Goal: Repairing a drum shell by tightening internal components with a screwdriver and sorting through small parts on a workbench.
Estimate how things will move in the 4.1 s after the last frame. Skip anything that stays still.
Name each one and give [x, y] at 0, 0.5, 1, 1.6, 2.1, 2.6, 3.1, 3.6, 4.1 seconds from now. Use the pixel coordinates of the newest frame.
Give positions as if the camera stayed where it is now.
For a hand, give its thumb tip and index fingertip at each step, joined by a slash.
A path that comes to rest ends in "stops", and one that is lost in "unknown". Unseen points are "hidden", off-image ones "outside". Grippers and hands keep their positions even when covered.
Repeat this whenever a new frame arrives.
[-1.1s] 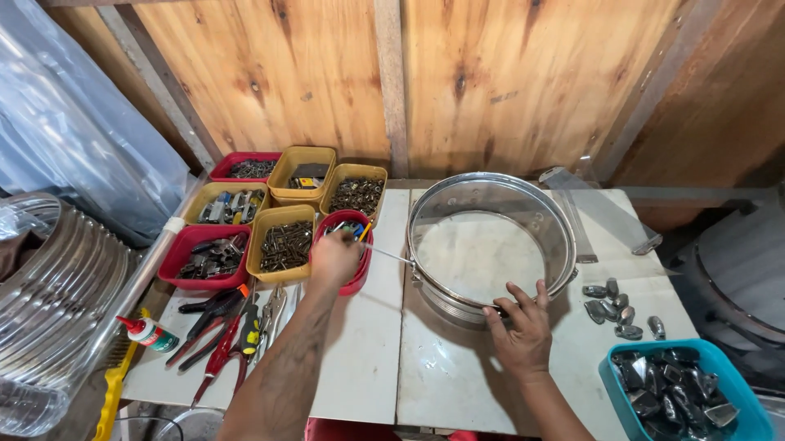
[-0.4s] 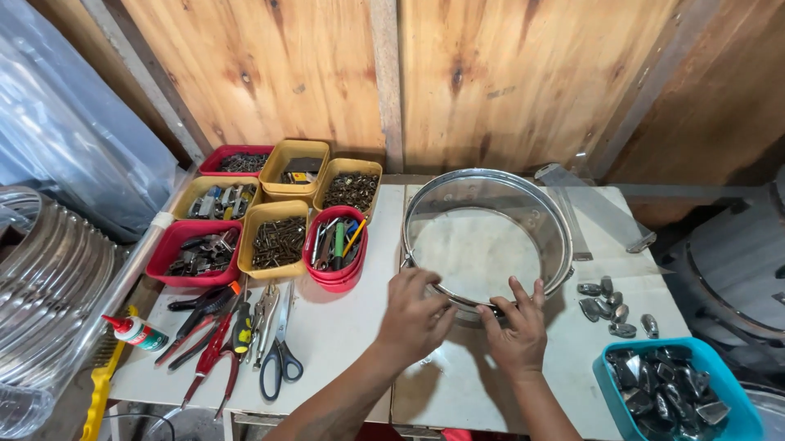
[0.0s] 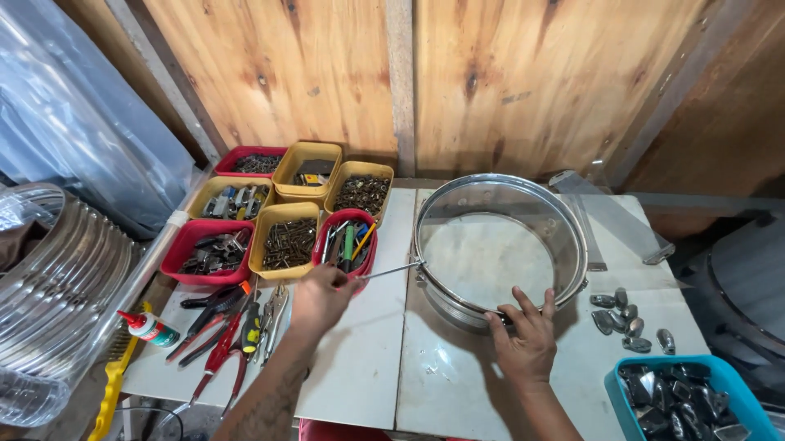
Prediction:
long thin metal wrench: [386, 271] [396, 276] [408, 282] [417, 236] [424, 272] [387, 257] [415, 237] [406, 251] [395, 268]
left hand: [362, 278]/[351, 281] [463, 221]/[445, 218] [399, 311]/[388, 295] [418, 217]/[412, 225] [457, 309]/[447, 304] [367, 258]/[356, 267] [409, 217]/[408, 219] [497, 281]/[474, 281] [381, 284]/[366, 280]

